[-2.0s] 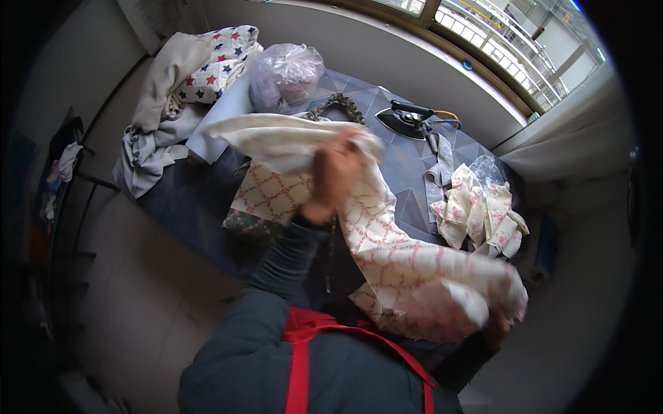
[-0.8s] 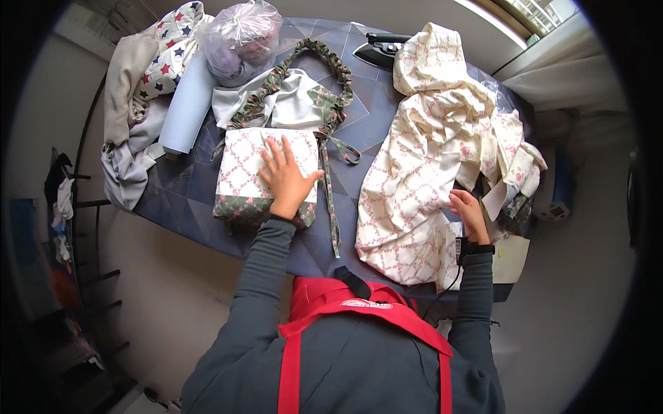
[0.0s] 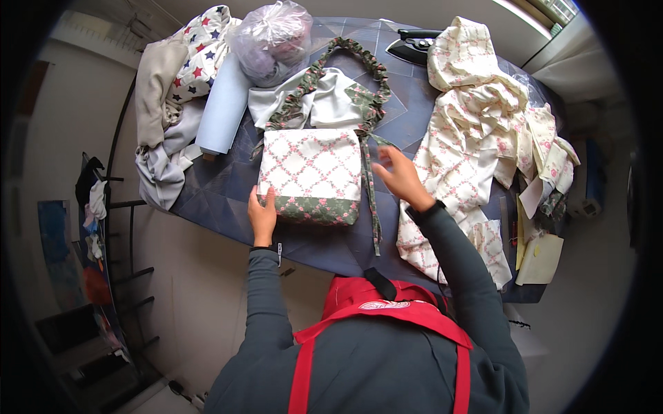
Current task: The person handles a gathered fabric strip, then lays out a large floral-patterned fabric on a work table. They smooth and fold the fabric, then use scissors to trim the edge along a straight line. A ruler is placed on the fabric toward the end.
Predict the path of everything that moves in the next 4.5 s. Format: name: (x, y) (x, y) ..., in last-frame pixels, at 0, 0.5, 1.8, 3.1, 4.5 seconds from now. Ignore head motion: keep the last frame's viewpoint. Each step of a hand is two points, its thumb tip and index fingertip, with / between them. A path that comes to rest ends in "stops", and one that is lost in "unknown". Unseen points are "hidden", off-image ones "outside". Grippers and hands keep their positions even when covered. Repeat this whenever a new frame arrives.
cream floral lattice fabric: (461, 150) (461, 150) (461, 150) (459, 182) (473, 157)
left hand: (273, 190)/(254, 185) (262, 186)/(261, 182) (374, 247)/(365, 248) (412, 192)/(406, 185) (417, 189)/(416, 187)
right hand: (374, 166)/(380, 151) (378, 130)/(374, 144) (477, 228)/(474, 228) (466, 190)/(488, 183) (479, 190)/(475, 188)

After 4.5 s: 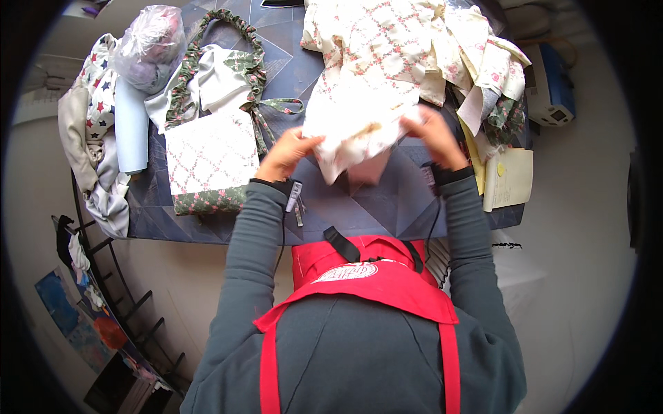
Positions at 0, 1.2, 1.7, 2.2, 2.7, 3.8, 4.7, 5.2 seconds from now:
cream floral lattice fabric: (368, 83) (379, 95) (375, 110) (369, 109) (367, 104) (357, 101) (344, 90) (344, 90)
left hand: (323, 137)/(325, 134) (279, 136)/(269, 127) (294, 188)/(293, 187) (279, 156)/(281, 156) (279, 153)/(273, 152) (370, 181)/(370, 160) (290, 206)/(289, 206) (281, 207)/(278, 201)
right hand: (400, 118)/(397, 116) (488, 147)/(485, 147) (476, 177)/(470, 168) (457, 191)/(457, 191) (451, 162)/(454, 167) (380, 187)/(392, 158) (291, 198)/(293, 198) (288, 198)/(287, 187)

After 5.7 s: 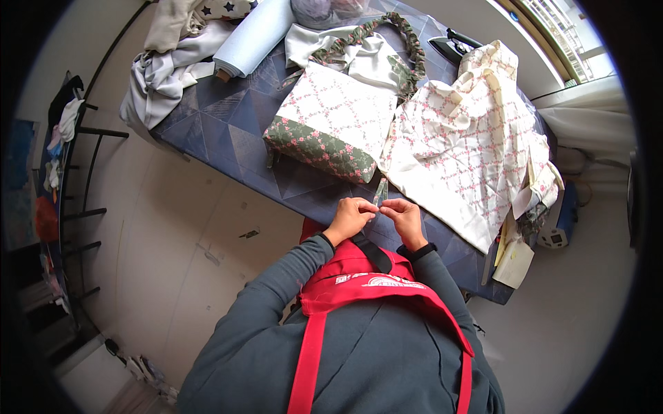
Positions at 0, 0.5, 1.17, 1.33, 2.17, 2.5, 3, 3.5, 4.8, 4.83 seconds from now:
floral bag with gathered green strap: (331, 122) (331, 122) (331, 122) (331, 121) (259, 176) (321, 174) (246, 173) (149, 150) (169, 210) (168, 210)
left hand: (373, 213)/(376, 208) (372, 211)/(374, 207) (356, 209)/(358, 204) (357, 209)/(359, 204) (298, 64)/(298, 24) (112, 2)/outside (139, 71)/(145, 76) (69, 118)/(70, 113) (71, 179)/(72, 171) (70, 178)/(72, 171)
right hand: (381, 209)/(382, 204) (382, 206)/(381, 202) (422, 65)/(428, 68) (414, 56)/(418, 60) unknown

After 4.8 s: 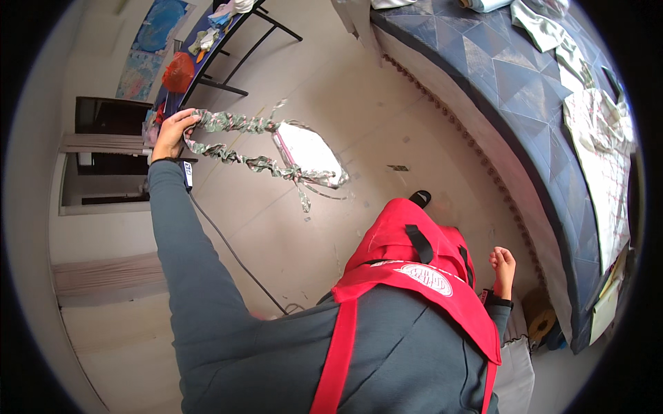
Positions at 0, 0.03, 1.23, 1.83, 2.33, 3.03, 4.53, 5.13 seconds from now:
cream floral lattice fabric: (599, 160) (599, 160) (599, 160) (599, 160) (599, 160) (599, 160) (605, 191) (621, 219)
floral bag with gathered green strap: (311, 155) (309, 155) (300, 159) (310, 139) (333, 119) (327, 89) (369, 88) (369, 88)
metal ruler: hidden hidden hidden hidden (588, 316) (588, 316) (599, 315) (574, 283)
left hand: (196, 117)/(197, 109) (194, 117)/(197, 110) (184, 110)/(186, 105) (170, 70)/(179, 67) (158, 26)/(170, 25) outside (530, 122)/(534, 108) (590, 258)/(597, 251)
right hand: (497, 249)/(495, 249) (497, 249)/(494, 250) (495, 248)/(493, 249) (503, 255)/(501, 255) (505, 263)/(503, 262) (522, 324)/(522, 321) (567, 330)/(565, 332) (541, 301)/(532, 304)

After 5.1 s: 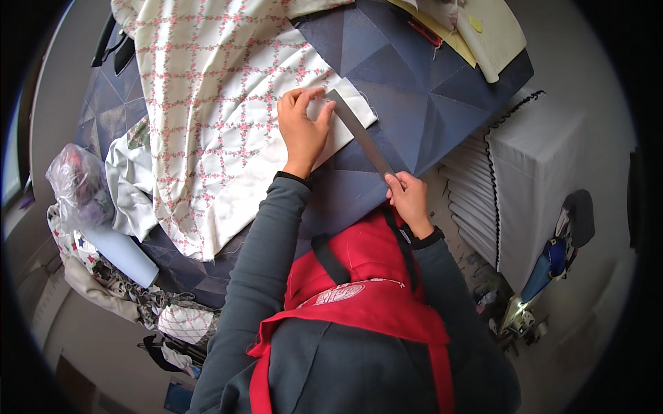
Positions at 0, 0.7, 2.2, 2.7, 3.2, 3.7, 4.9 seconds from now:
metal ruler: (362, 136) (358, 132) (411, 99) stops
left hand: (331, 105)/(320, 93) (322, 105)/(316, 94) (454, 257)/(449, 245) (338, 235)/(338, 227) (356, 151)/(352, 145) (482, 212)/(474, 208) (558, 355)/(563, 354)
right hand: (386, 175)/(388, 186) (385, 171)/(388, 183) (453, 251)/(449, 251) (464, 203)/(461, 202) (430, 208)/(427, 207) (447, 259)/(443, 255) (527, 282)/(533, 275)

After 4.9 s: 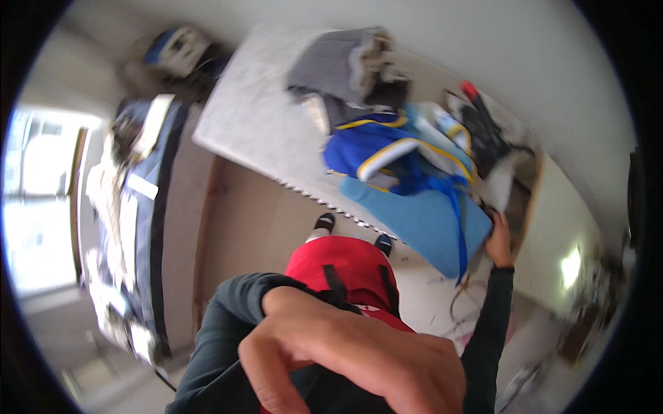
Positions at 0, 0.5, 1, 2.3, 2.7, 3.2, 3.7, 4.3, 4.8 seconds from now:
cream floral lattice fabric: (114, 223) (114, 223) (114, 223) (126, 228) (130, 233) (146, 238) stops
black-handled scissors: (487, 210) (411, 188) (296, 161) (140, 170) (140, 170) (140, 170) (140, 170) (147, 167) (155, 160)
left hand: outside outside (163, 291)/(165, 279) (129, 265)/(129, 267) (130, 271)/(131, 271) (138, 283)/(139, 287) (147, 257)/(139, 253) (152, 206)/(149, 207) (156, 202)/(153, 204)
right hand: (489, 230)/(491, 211) (514, 256)/(516, 250) (312, 205)/(317, 201) (135, 210)/(130, 208) (136, 217)/(134, 217) (138, 194)/(139, 185) (150, 225)/(144, 226) (154, 167)/(146, 160) (162, 162)/(159, 156)

